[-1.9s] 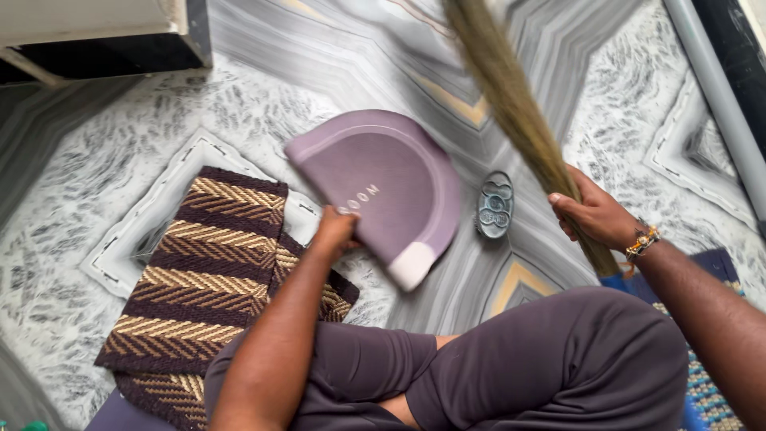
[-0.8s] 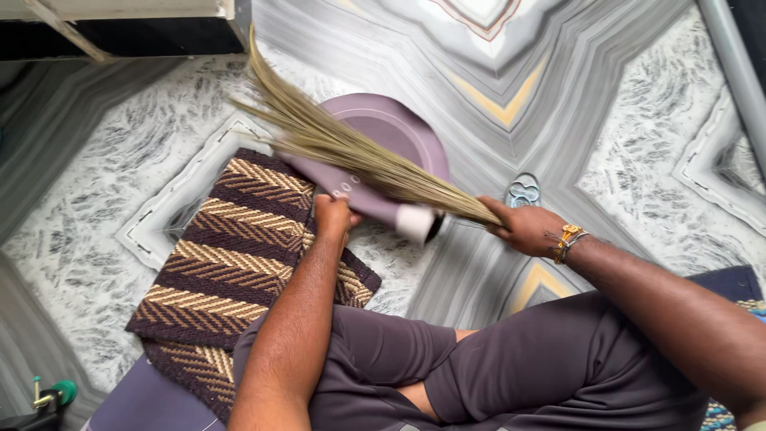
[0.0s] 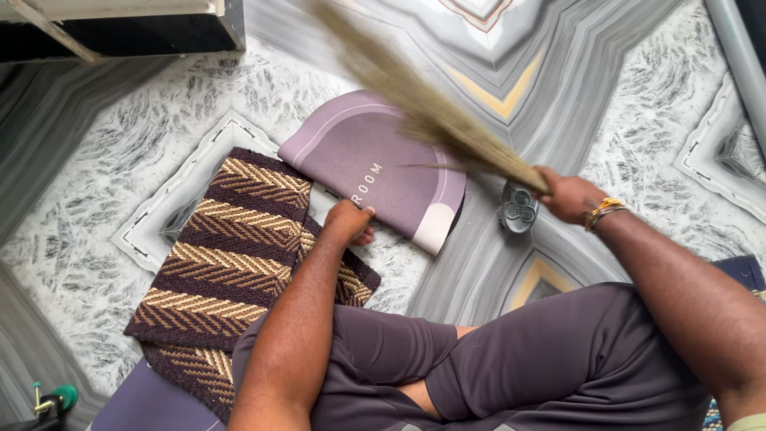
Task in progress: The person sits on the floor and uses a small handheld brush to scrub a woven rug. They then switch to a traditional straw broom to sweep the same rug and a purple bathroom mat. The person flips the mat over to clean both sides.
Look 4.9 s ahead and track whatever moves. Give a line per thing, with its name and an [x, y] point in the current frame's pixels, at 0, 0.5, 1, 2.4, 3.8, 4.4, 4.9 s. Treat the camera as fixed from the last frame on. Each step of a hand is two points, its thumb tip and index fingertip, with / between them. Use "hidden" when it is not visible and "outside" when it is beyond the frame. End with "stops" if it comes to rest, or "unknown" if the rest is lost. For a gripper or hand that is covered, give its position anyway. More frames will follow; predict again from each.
purple bathroom mat with black underside: [377, 170] [385, 175] [377, 149] [370, 178] [349, 144] [371, 157] [379, 151]
straw broom with blue handle: [467, 138] [442, 164] [550, 110] [485, 123] [489, 118] [534, 112] [531, 106]
left hand: [371, 210]/[363, 218] [377, 216]/[362, 187] [376, 177]/[368, 176] [329, 177]/[322, 175] [333, 182]/[318, 180] [360, 200]/[356, 205] [364, 163]/[364, 166]
right hand: [535, 194]/[536, 164] [519, 209]/[519, 185] [562, 156]/[576, 131] [529, 189]/[535, 166] [545, 189]/[543, 173] [560, 168]/[573, 161] [562, 162]/[576, 145]

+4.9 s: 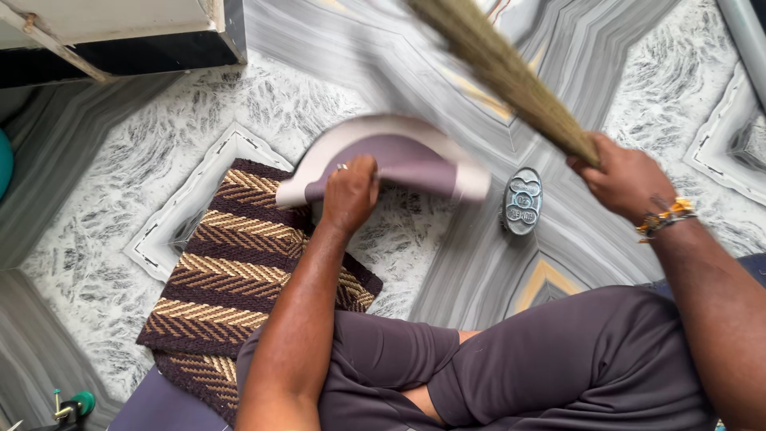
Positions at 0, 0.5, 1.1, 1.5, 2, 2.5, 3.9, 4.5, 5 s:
purple bathroom mat with black underside: [385, 158] [385, 170] [377, 174] [382, 169] [378, 165] [374, 165] [389, 179] [383, 177] [385, 166]
straw broom with blue handle: [539, 105] [581, 101] [475, 131] [444, 177] [473, 128] [467, 133] [448, 170] [441, 162] [432, 184]
left hand: [370, 171]/[370, 173] [329, 170]/[330, 172] [338, 195]/[325, 191] [345, 190]/[342, 191] [349, 189]/[332, 185] [346, 193]/[330, 182] [351, 193]/[334, 186] [347, 193]/[330, 184] [344, 199]/[341, 188]
right hand: [573, 162]/[589, 143] [581, 152]/[593, 134] [540, 189]/[547, 175] [523, 210]/[528, 198] [539, 193]/[537, 178] [524, 194]/[532, 183] [523, 206]/[532, 198] [522, 200]/[532, 192] [522, 215]/[525, 205]

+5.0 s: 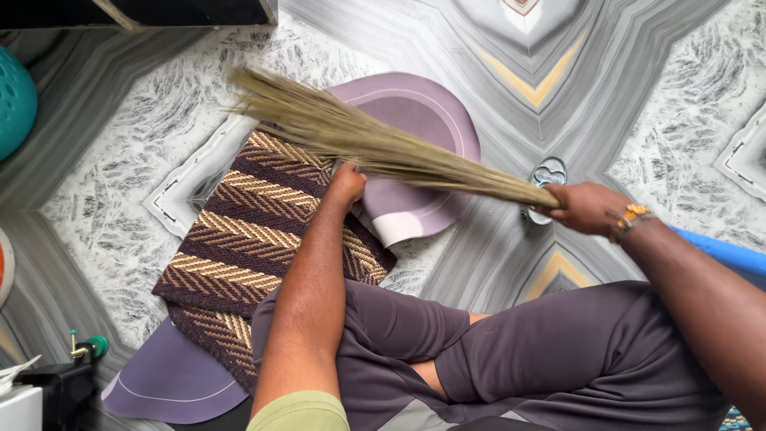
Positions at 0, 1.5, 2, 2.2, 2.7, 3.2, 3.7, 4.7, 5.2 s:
purple bathroom mat with black underside: [407, 150] [408, 168] [426, 175] [417, 168] [409, 160] [409, 168] [418, 166] [411, 161] [387, 167]
straw broom with blue handle: [455, 171] [648, 109] [487, 156] [569, 124] [524, 130] [511, 142] [540, 128] [526, 133] [544, 127]
left hand: [362, 179]/[360, 168] [358, 168]/[351, 167] [375, 176]/[372, 179] [367, 169]/[366, 169] [449, 238]/[436, 206] [444, 240]/[444, 229] [382, 152]/[378, 157] [455, 241]/[445, 212] [298, 192]/[299, 212]
right hand: [544, 210]/[548, 201] [643, 160]/[662, 165] [558, 203]/[566, 201] [588, 176]/[605, 179] [563, 188]/[575, 183] [561, 195]/[578, 189] [560, 178]/[573, 173] [551, 181]/[565, 180] [561, 174]/[571, 169]

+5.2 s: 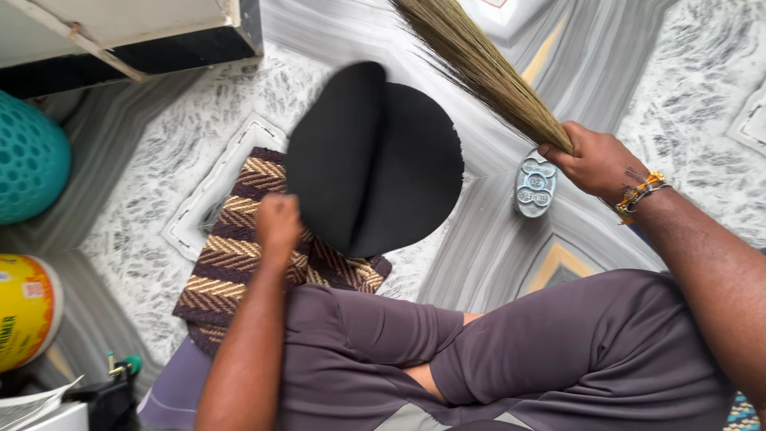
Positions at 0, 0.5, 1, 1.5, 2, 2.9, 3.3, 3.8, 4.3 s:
purple bathroom mat with black underside: [373, 165] [351, 167] [352, 165] [346, 115] [396, 154] [398, 128] [373, 131] [380, 117] [363, 142]
straw broom with blue handle: [515, 102] [461, 128] [481, 118] [544, 96] [575, 89] [523, 99] [526, 98] [434, 163] [480, 102]
left hand: [290, 202]/[295, 221] [349, 182]/[323, 178] [344, 180]/[327, 177] [315, 106]/[323, 118] [389, 97]/[381, 97] [335, 127]/[332, 143] [314, 164]/[326, 165] [358, 182]/[342, 168] [363, 187]/[367, 181]
right hand: [538, 149]/[552, 141] [513, 176]/[528, 167] [521, 167]/[533, 161] [551, 136]/[563, 132] [567, 122]/[578, 116] [544, 147]/[557, 145] [546, 146]/[556, 138] [505, 196]/[519, 189] [541, 162]/[553, 154]

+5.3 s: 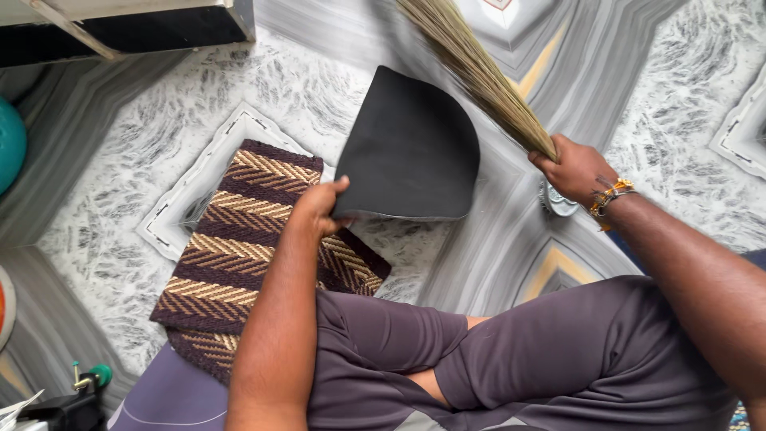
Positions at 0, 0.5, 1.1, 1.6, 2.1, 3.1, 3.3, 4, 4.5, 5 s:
purple bathroom mat with black underside: [409, 150] [414, 173] [451, 145] [403, 162] [405, 167] [406, 170] [404, 164] [400, 164] [404, 159] [359, 156]
straw broom with blue handle: [509, 105] [426, 138] [559, 90] [434, 130] [552, 107] [444, 144] [487, 111] [460, 132] [510, 99] [419, 140]
left hand: [345, 179]/[351, 189] [371, 172]/[358, 170] [417, 135]/[422, 117] [373, 184]/[364, 178] [366, 187]/[345, 184] [363, 181]/[345, 178] [362, 181]/[345, 176] [361, 179]/[344, 176] [362, 174]/[345, 175] [335, 169]/[326, 172]
right hand: [528, 156]/[546, 153] [492, 194]/[502, 183] [550, 112]/[567, 113] [482, 186]/[496, 177] [562, 154]/[582, 154] [506, 192]/[514, 179] [532, 165]/[549, 161] [525, 175]/[542, 168] [537, 150]/[553, 147] [476, 197]/[495, 192]

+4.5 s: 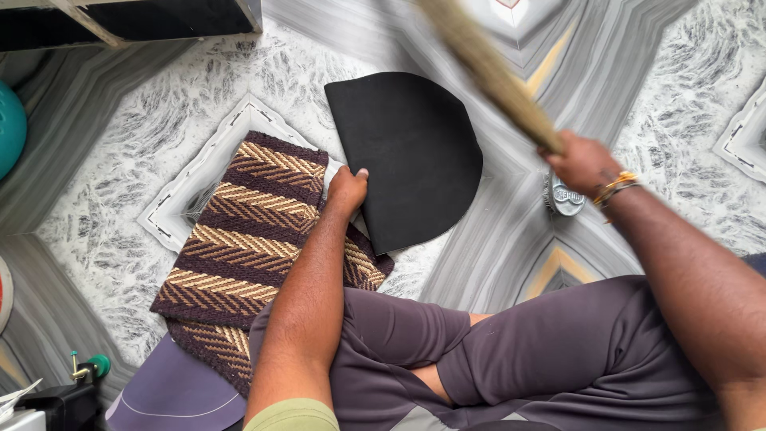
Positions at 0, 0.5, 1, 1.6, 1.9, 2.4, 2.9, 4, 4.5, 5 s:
purple bathroom mat with black underside: [407, 158] [362, 153] [371, 159] [367, 142] [340, 30] [408, 155] [422, 153] [441, 183] [452, 156] [446, 131]
straw broom with blue handle: [515, 102] [424, 139] [479, 116] [526, 93] [580, 79] [563, 81] [439, 159] [575, 85] [636, 85] [646, 93]
left hand: [364, 171]/[347, 172] [338, 165]/[328, 168] [341, 181]/[326, 186] [340, 112]/[328, 115] [376, 78]/[388, 71] [415, 216]/[424, 191] [419, 246]/[414, 211] [461, 213]/[453, 174] [463, 162]/[458, 141] [412, 41]/[414, 33]
right hand: [540, 153]/[555, 151] [479, 197]/[498, 193] [538, 172]/[554, 164] [532, 129]/[558, 135] [572, 98]/[585, 110] [558, 114]/[573, 123] [499, 199]/[513, 191] [567, 107]/[583, 118] [616, 84]/[626, 94] [629, 84]/[635, 99]

